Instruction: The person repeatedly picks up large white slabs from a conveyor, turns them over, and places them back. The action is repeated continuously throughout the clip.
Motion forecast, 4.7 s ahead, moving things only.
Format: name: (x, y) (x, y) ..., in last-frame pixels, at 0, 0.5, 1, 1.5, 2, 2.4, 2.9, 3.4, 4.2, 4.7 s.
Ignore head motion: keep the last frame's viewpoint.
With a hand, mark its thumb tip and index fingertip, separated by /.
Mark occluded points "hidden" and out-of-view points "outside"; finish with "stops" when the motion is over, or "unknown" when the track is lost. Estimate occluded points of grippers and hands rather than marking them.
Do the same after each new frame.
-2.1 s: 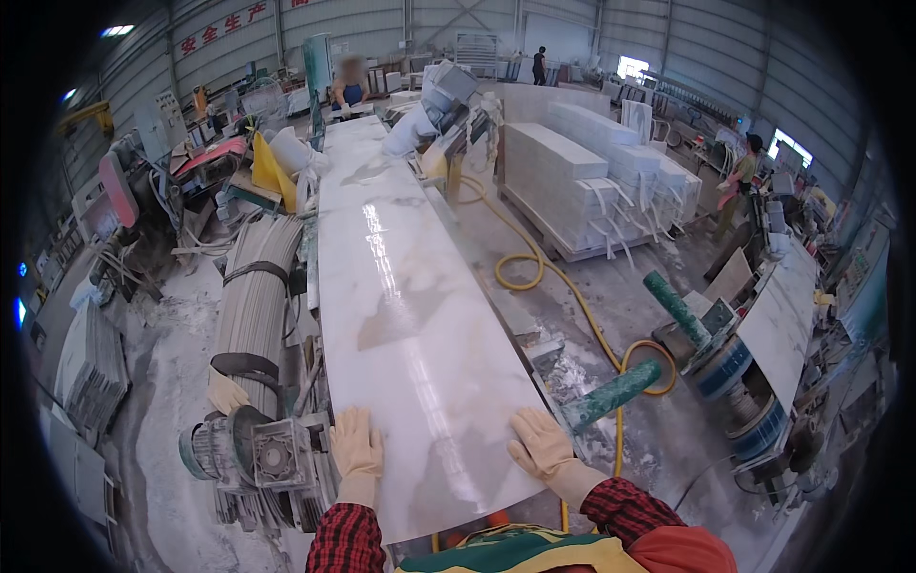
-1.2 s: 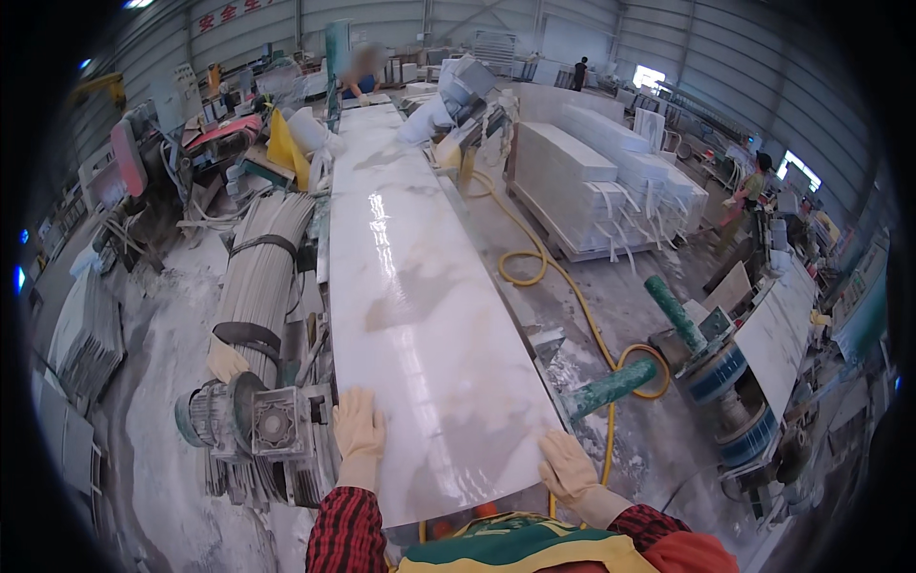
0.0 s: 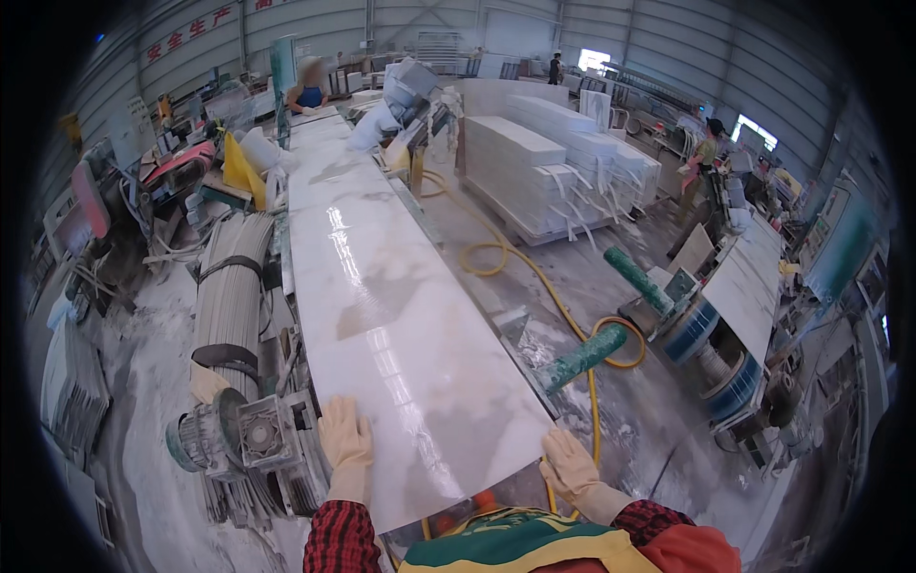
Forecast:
white marble slab with grey patch: (422, 413) (432, 416) (430, 418) (425, 420) (437, 419) (434, 415) (496, 386) (669, 359) (695, 378) (702, 367)
left hand: (364, 420)/(349, 401) (389, 502)/(376, 474) (378, 501)/(372, 475) (348, 425)/(342, 401) (351, 342)/(348, 331) (364, 329)/(352, 334) (388, 320)/(360, 334) (562, 344)/(555, 358) (654, 329)/(638, 339) (668, 324)/(655, 334)
right hand: (546, 466)/(548, 439) (535, 484)/(540, 481) (508, 469)/(507, 485) (505, 481)/(512, 491) (508, 488)/(514, 500) (495, 477)/(488, 484) (551, 458)/(543, 456) (740, 376)/(737, 372) (736, 401)/(734, 416) (715, 441)/(724, 433)

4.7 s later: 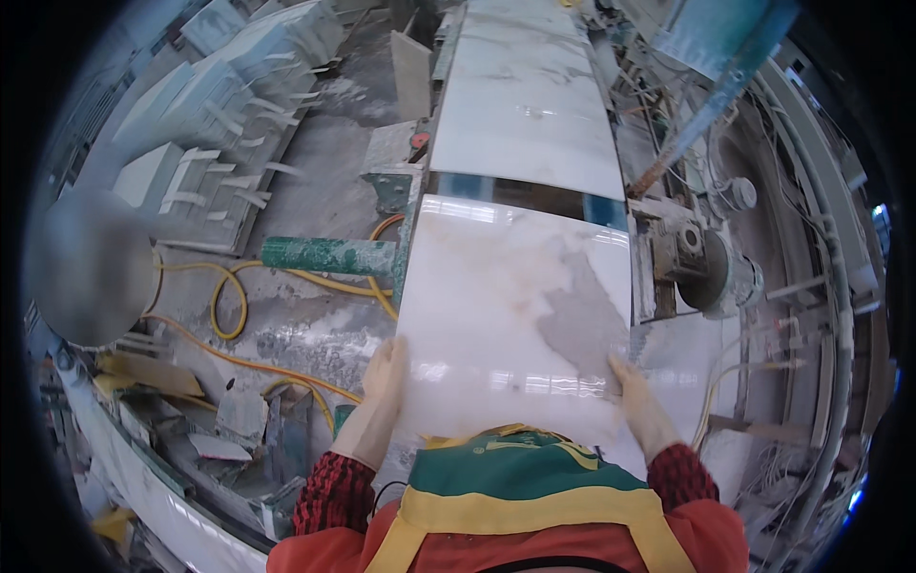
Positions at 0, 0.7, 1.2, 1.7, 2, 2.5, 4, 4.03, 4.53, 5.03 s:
white marble slab with grey patch: (512, 315) (534, 284) (534, 278) (538, 264) (541, 253) (542, 236) (543, 232) (545, 234) (556, 248) (561, 261)
left hand: (400, 339)/(401, 344) (407, 303)/(407, 311) (406, 289)/(406, 299) (404, 290)/(405, 297) (417, 278)/(406, 275) (474, 260)/(465, 229) (399, 338)/(416, 330) (399, 337)/(415, 329) (395, 324)/(416, 320) (399, 314)/(417, 307)
right hand: (602, 384)/(612, 355) (614, 332)/(607, 335) (607, 339)/(608, 317) (614, 327)/(610, 312) (606, 320)/(612, 316) (561, 260)/(583, 224) (515, 211)/(526, 184) (503, 222)/(511, 195) (415, 332)/(400, 309) (498, 343)/(485, 316)

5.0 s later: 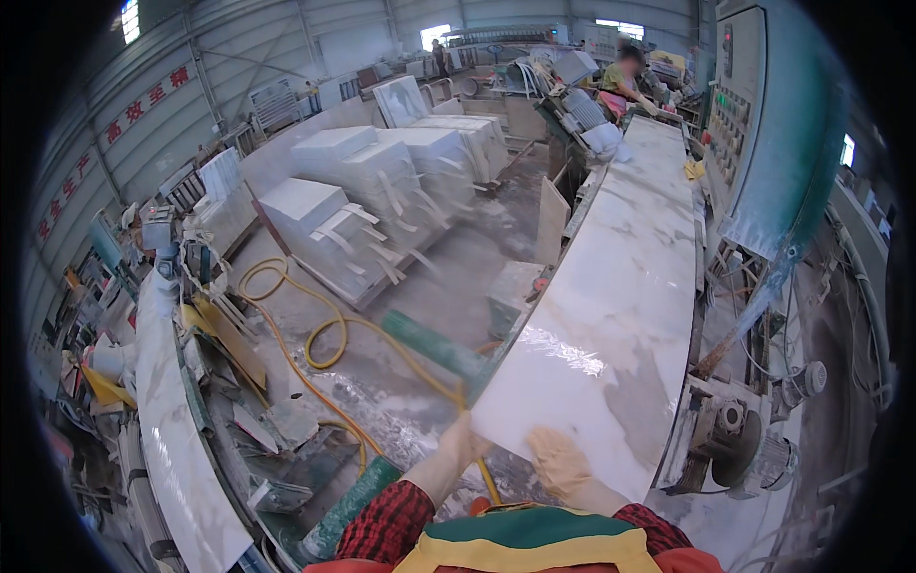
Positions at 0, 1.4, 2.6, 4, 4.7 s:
white marble slab with grey patch: (587, 394) (586, 364) (576, 361) stops
white marble slab with grey patch: (193, 494) (193, 494) (193, 494) (193, 545) (190, 541)
left hand: (468, 411)/(485, 413) outside/(376, 572) outside outside/(208, 563) outside/(212, 569)
right hand: (534, 464)/(533, 438) (478, 421)/(465, 400) (287, 557)/(278, 545) (258, 536)/(250, 514) (228, 491)/(223, 469)

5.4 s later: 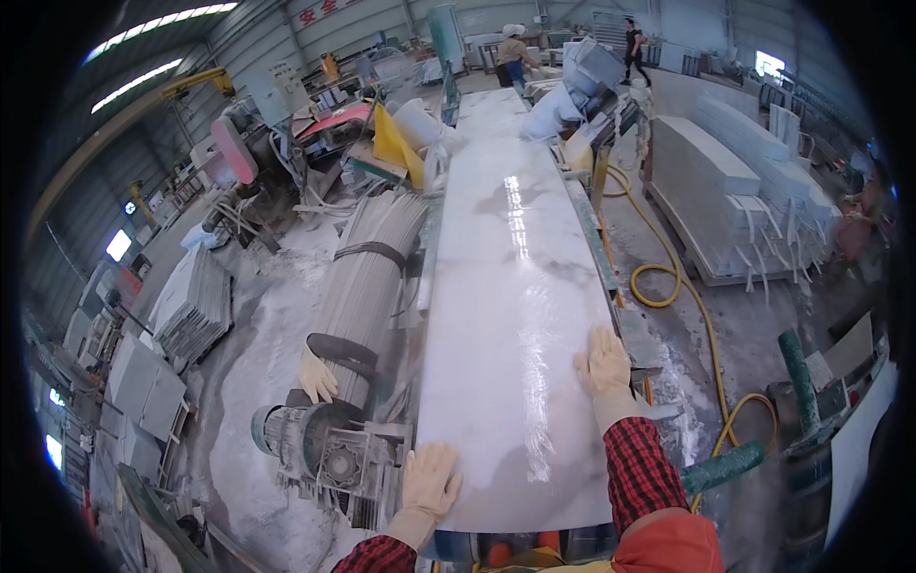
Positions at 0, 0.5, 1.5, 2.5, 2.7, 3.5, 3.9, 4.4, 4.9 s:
white marble slab with grey patch: (515, 423) (518, 427) (519, 447) (521, 459) (522, 463) (522, 474) (525, 467) (522, 474) (517, 480)
left hand: (459, 478)/(453, 453) (465, 471)/(458, 449) (463, 474)/(450, 448) (461, 482)/(448, 456) (461, 485)/(449, 460) (471, 447)/(467, 424) (467, 448)/(461, 425) (468, 458)/(462, 437) (453, 535)/(454, 511)
right hand: (579, 357)/(595, 331) (598, 435)/(625, 411) (606, 512)/(629, 489) (607, 527)/(631, 504) (607, 530)/(631, 507) (609, 538)/(631, 514) (603, 528)/(625, 505) (614, 552)/(634, 527) (619, 556)/(639, 532)

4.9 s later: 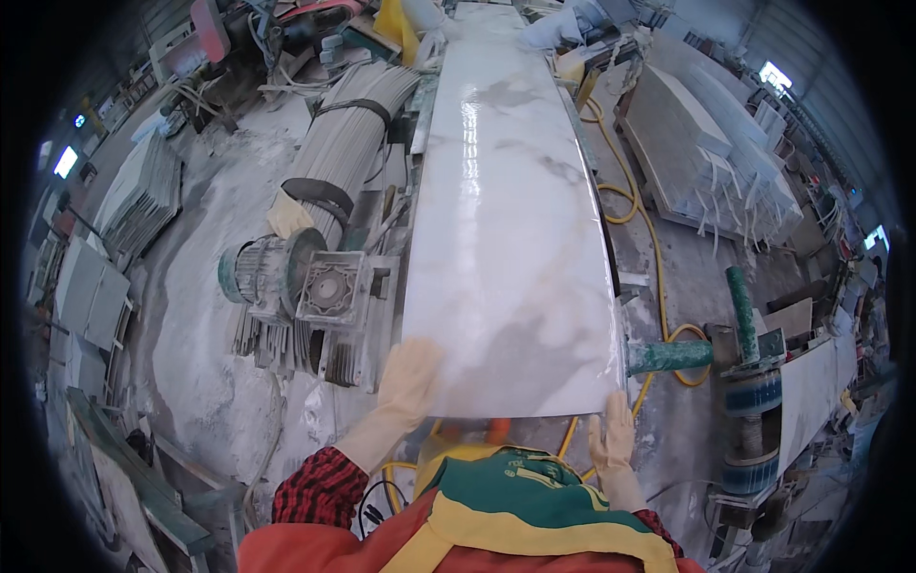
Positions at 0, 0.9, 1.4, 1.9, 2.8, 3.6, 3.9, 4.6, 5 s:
white marble slab with grey patch: (511, 312) (512, 330) (509, 328) (522, 347) (512, 346) (510, 319) (523, 333) (641, 339) (743, 403)
left hand: (439, 380)/(441, 350) (440, 335)/(444, 308) (430, 420)/(438, 391) (420, 383)/(434, 362) (437, 365)/(446, 338) (453, 228)/(457, 206) (491, 222)/(474, 220) (586, 225)/(541, 230) (667, 327)/(652, 346)
right hand: (595, 420)/(614, 394) (568, 438)/(566, 435) (541, 410)/(534, 403) (521, 408)/(517, 410) (538, 425)/(528, 420) (524, 436)/(520, 431) (520, 432)/(515, 426) (617, 437)/(612, 424) (758, 467)/(761, 454)

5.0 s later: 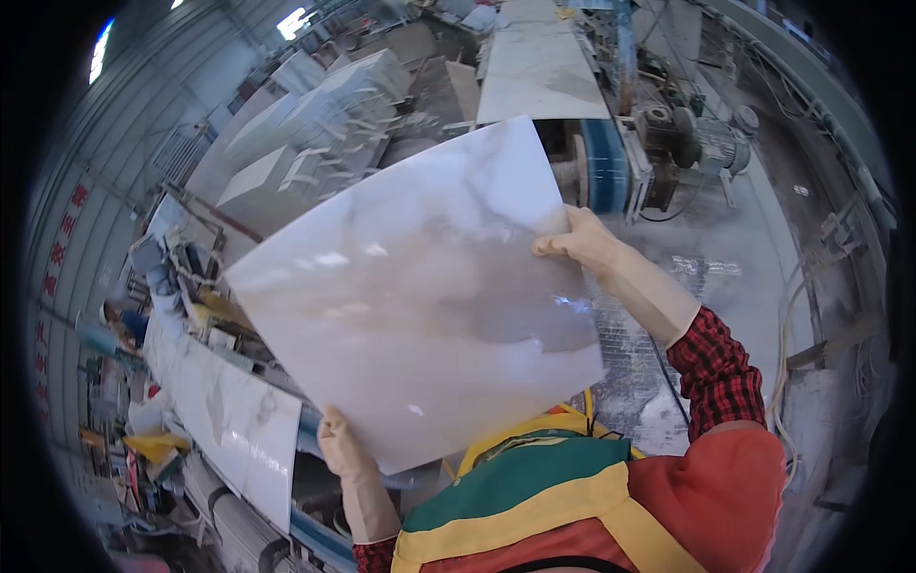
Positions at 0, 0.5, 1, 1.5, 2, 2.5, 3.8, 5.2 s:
white marble slab with grey patch: (429, 294) (540, 266) (546, 216) (549, 186) (551, 181) (551, 177) (550, 156) (543, 172)
left hand: (325, 404)/(351, 409) (439, 281)/(447, 294) (458, 218)/(460, 237) (470, 190)/(468, 207) (472, 187)/(470, 203) (473, 183)/(469, 200) (499, 173)/(486, 148) (481, 221)/(469, 232)
right hand: (537, 251)/(532, 229) (614, 227)/(616, 229) (628, 228)/(630, 211) (631, 232)/(641, 245) (633, 221)/(641, 237) (632, 215)/(638, 227) (621, 192)/(636, 172) (561, 132)/(574, 117)

